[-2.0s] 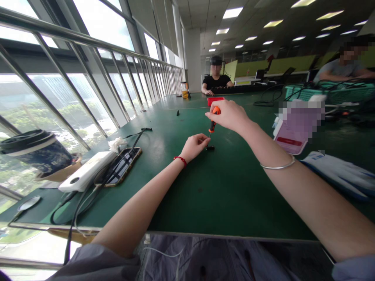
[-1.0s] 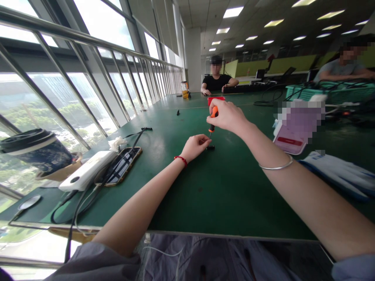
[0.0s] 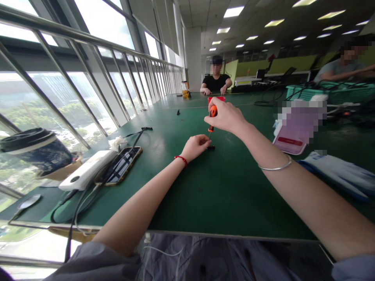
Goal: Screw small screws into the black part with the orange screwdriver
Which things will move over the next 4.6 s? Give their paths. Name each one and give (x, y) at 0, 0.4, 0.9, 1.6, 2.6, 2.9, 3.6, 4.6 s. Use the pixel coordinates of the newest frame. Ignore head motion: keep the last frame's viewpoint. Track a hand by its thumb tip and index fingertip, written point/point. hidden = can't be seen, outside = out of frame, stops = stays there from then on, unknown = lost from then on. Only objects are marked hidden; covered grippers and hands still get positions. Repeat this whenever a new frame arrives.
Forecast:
orange and black screwdriver: (212, 125) (211, 124) (212, 124) (211, 125) (211, 125) (211, 126) (221, 137) (216, 143)
left hand: (211, 142)/(210, 145) (211, 143)/(209, 145) (211, 143)/(209, 145) (211, 143)/(210, 145) (209, 149)/(207, 148) (209, 149)/(207, 147) (207, 146)/(207, 145) (211, 147)/(209, 147)
right hand: (207, 119)/(209, 112) (207, 119)/(209, 111) (207, 118)/(208, 112) (207, 116)/(209, 113) (206, 117)/(208, 114) (201, 118)/(207, 121) (215, 146)/(216, 142) (214, 148)/(213, 146)

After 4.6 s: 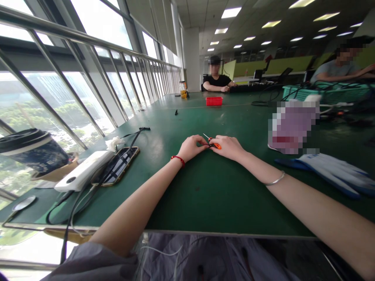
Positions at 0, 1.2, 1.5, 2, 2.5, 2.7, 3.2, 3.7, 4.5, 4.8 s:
orange and black screwdriver: (213, 143) (214, 144) (214, 143) (214, 143) (214, 142) (213, 140) (215, 138) (219, 137) (218, 140) (217, 141)
small black part: (209, 146) (209, 146) (209, 146) (209, 146) (209, 145) (208, 146) (208, 148) (208, 147) (155, 141) (154, 141)
left hand: (208, 147)/(206, 147) (208, 146)/(207, 147) (207, 146)/(205, 147) (206, 147)/(206, 146) (204, 146)/(207, 145) (204, 146)/(207, 144) (205, 144)/(204, 143) (206, 150)/(206, 150) (155, 137)/(153, 137) (152, 139)/(150, 139)
right hand: (211, 148)/(210, 146) (211, 147)/(211, 147) (210, 147)/(211, 146) (210, 147)/(211, 147) (210, 147)/(210, 144) (212, 145)/(210, 142) (213, 141)/(211, 141) (217, 140)/(215, 141) (216, 144)/(214, 145) (216, 145)/(214, 146)

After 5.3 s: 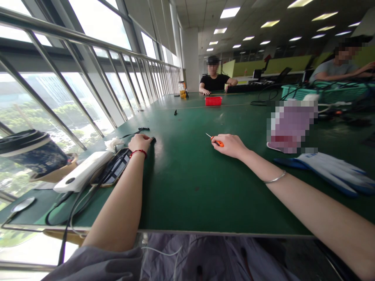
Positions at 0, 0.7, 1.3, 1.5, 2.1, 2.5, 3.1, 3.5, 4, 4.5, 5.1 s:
orange and black screwdriver: (216, 140) (216, 137) (217, 133) (213, 138) (212, 141) (212, 140) (213, 138) (215, 134) (211, 128) (205, 121) (202, 122)
small black part: (154, 140) (157, 140) (197, 142) (192, 139) (193, 141) (193, 141) (192, 140) (193, 140) (204, 145) stops
left hand: (153, 140)/(150, 141) (156, 142)/(154, 140) (197, 144)/(198, 144) (193, 143)/(193, 142) (194, 144)/(194, 144) (195, 145)/(194, 144) (193, 143)/(193, 142) (194, 144)/(193, 143) (202, 147)/(202, 146) stops
right hand: (215, 145)/(213, 146) (218, 144)/(212, 137) (211, 133)/(220, 134) (209, 138)/(215, 139) (207, 141)/(213, 141) (206, 141)/(212, 141) (208, 134)/(210, 140) (212, 133)/(220, 130) (208, 124)/(210, 120) (201, 113)/(202, 112) (199, 116)/(200, 113)

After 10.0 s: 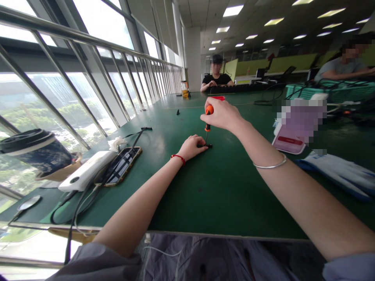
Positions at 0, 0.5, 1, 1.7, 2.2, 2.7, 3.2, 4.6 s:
orange and black screwdriver: (208, 123) (208, 122) (211, 122) (216, 122) stops
right hand: (202, 117)/(206, 114) (199, 114)/(207, 118) (205, 115)/(210, 119) (212, 113)/(214, 118) (211, 113)/(215, 117) (211, 113)/(215, 117) (210, 113)/(212, 115) (211, 114)/(213, 112)

